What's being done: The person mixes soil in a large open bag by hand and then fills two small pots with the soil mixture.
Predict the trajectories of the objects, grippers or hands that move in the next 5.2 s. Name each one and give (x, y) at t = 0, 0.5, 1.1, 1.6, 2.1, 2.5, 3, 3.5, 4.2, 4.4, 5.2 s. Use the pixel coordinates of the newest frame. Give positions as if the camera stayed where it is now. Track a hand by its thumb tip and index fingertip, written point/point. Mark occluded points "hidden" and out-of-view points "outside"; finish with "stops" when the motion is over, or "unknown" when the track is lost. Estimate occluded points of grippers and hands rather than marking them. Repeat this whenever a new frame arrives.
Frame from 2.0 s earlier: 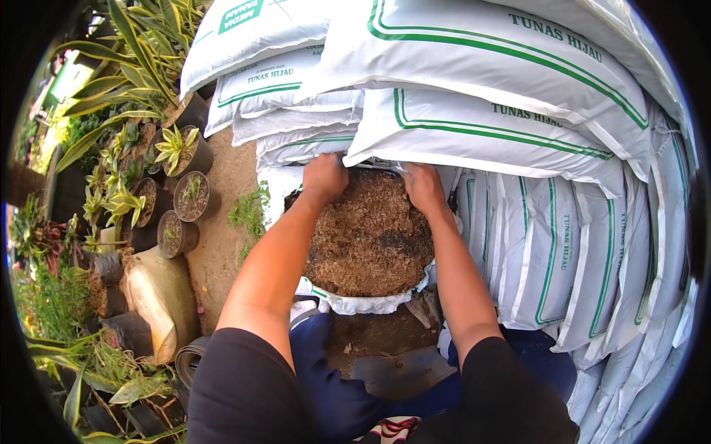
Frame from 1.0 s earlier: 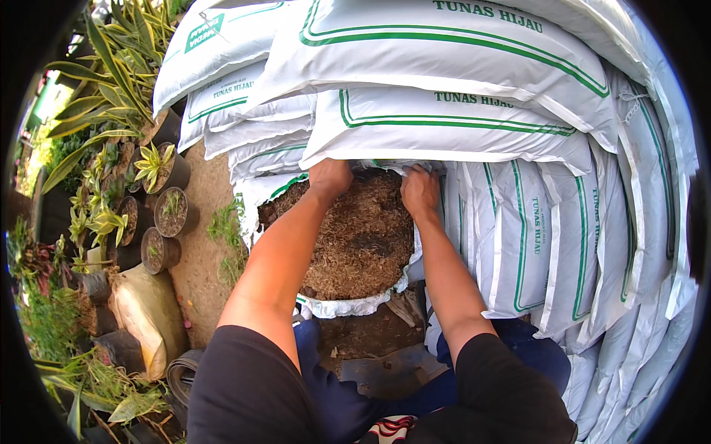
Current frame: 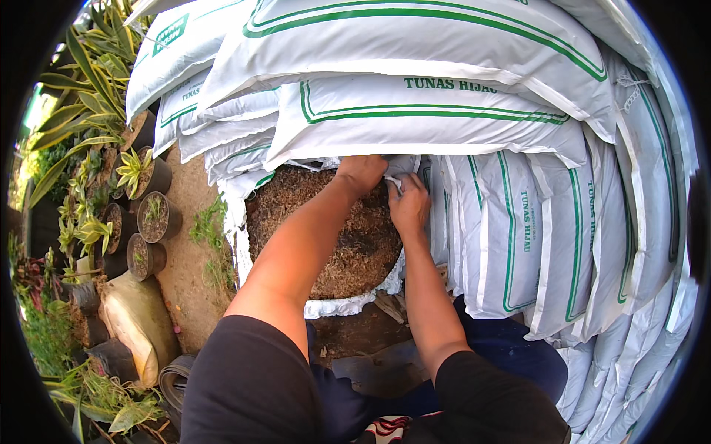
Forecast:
left hand: (373, 173)/(374, 168) (376, 165)/(377, 163) (353, 181)/(358, 171) (295, 195)/(296, 183) (322, 226)/(326, 213) (404, 239)/(390, 237) (405, 243)/(401, 236) (410, 243)/(404, 243) (413, 238)/(403, 234) (415, 240)/(397, 237) (383, 288)/(380, 288)
right hand: (397, 183)/(400, 175) (401, 192)/(400, 184) (411, 198)/(412, 192) (421, 224)/(428, 216) (395, 248)/(411, 251) (407, 257)/(412, 260) (400, 251)/(406, 261) (409, 264)/(408, 270) (402, 273)/(405, 283) (408, 268)/(412, 279) (404, 267)/(409, 265)

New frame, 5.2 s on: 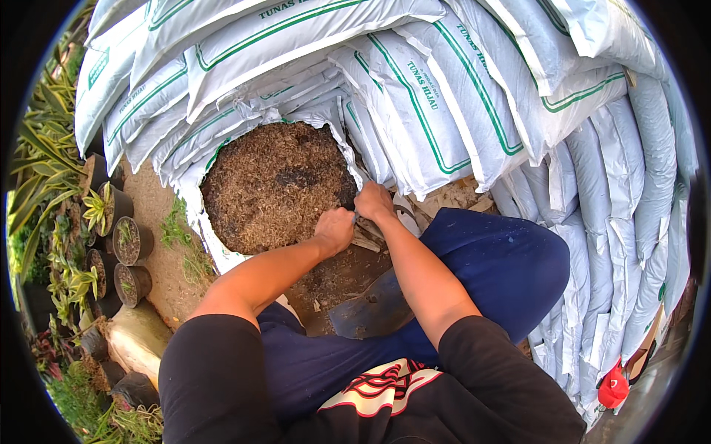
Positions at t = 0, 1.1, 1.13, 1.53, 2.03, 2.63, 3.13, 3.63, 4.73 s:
left hand: (349, 222)/(347, 224) (326, 246)/(324, 238) (326, 249)/(325, 241) (322, 251)/(320, 246) (320, 259)/(320, 255) (319, 267)/(320, 261) (293, 270)/(294, 266) (287, 270)/(287, 268) (247, 255)/(251, 262)
right hand: (362, 197)/(367, 195) (346, 216)/(354, 216) (344, 216)/(353, 217) (334, 227)/(340, 236) (338, 228)/(343, 238) (325, 223)/(335, 225) (330, 224)/(339, 234) (330, 228)/(336, 236) (231, 249)/(246, 236)

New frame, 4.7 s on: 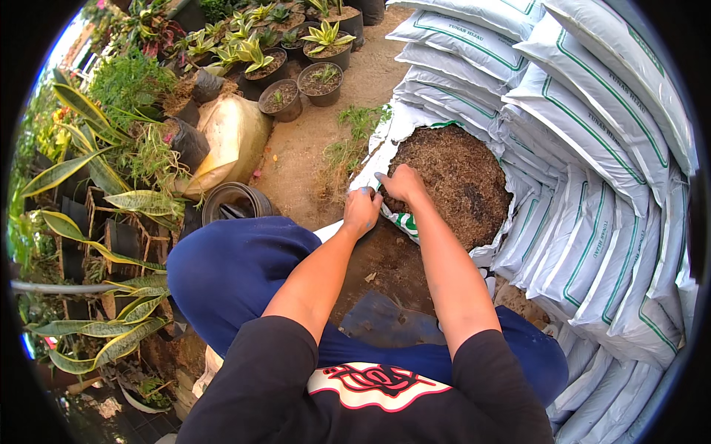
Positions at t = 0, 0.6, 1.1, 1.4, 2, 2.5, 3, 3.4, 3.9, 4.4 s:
left hand: (381, 194)/(373, 201) (385, 202)/(381, 210) (382, 205)/(379, 214) (382, 207)/(376, 216) (428, 165)/(418, 152) (437, 140)/(413, 132) (454, 175)/(438, 144) (447, 182)/(448, 152) (437, 187)/(440, 152) (420, 217)/(431, 164)
right hand: (378, 178)/(393, 184) (379, 187)/(389, 185) (375, 178)/(383, 175) (373, 172)/(386, 169) (495, 195)/(505, 203) (491, 186)/(502, 194) (479, 179)/(490, 179) (464, 193)/(474, 179) (462, 198)/(484, 184) (440, 218)/(469, 182)

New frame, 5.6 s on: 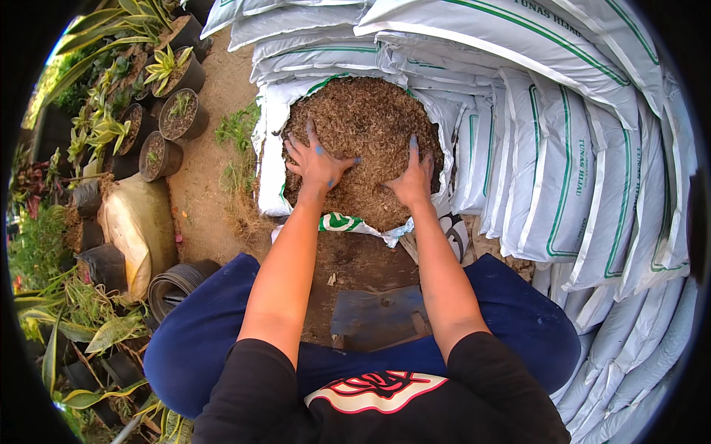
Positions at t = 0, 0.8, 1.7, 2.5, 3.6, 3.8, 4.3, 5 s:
left hand: (354, 161)/(309, 119) (361, 148)/(327, 119) (369, 132)/(343, 101) (318, 185)/(316, 135) (368, 118)/(328, 96) (375, 126)/(328, 96) (351, 121)/(299, 106) (329, 110)/(309, 105)
right hand: (386, 181)/(417, 135) (384, 140)/(402, 114) (380, 133)/(395, 103) (360, 188)/(327, 154) (405, 149)/(429, 132) (408, 159)/(440, 157) (404, 129)/(436, 133) (383, 123)/(400, 112)

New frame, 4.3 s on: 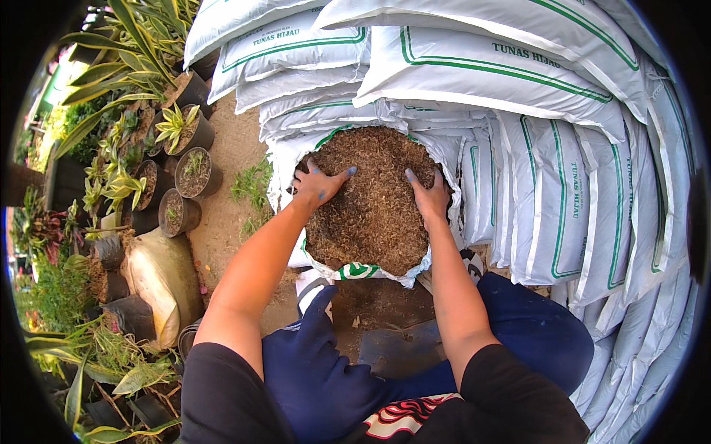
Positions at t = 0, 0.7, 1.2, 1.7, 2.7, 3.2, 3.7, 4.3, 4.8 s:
left hand: (357, 173)/(306, 161) (335, 164)/(315, 159) (327, 154)/(303, 155) (351, 144)/(320, 143) (352, 188)/(339, 153) (352, 209)/(369, 163) (356, 175)/(356, 158) (364, 204)/(372, 168) (360, 200)/(361, 165)
right hand: (408, 173)/(439, 171) (388, 173)/(402, 158) (406, 168)/(417, 162) (415, 170)/(427, 166) (410, 187)/(424, 170) (382, 212)/(381, 168) (386, 198)/(393, 156) (390, 243)/(417, 197) (427, 206)/(426, 173)

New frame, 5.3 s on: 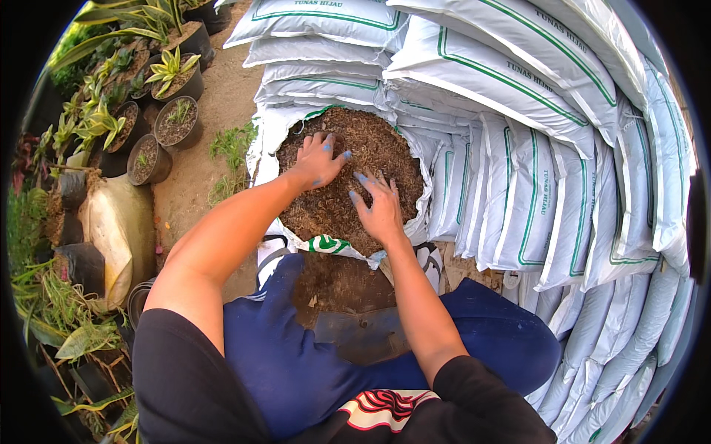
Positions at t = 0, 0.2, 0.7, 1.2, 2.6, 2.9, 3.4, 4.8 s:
left hand: (347, 155)/(333, 137) (349, 163)/(336, 137) (346, 165)/(338, 141) (341, 157)/(328, 138) (333, 179)/(322, 141) (327, 176)/(315, 140) (328, 176)/(311, 139) (273, 200)/(283, 151)
right hand: (356, 196)/(365, 169) (395, 194)/(412, 188) (397, 168)/(419, 169) (377, 167)/(394, 148) (388, 192)/(381, 162) (386, 178)/(385, 141) (341, 214)/(354, 166) (336, 176)/(334, 152)

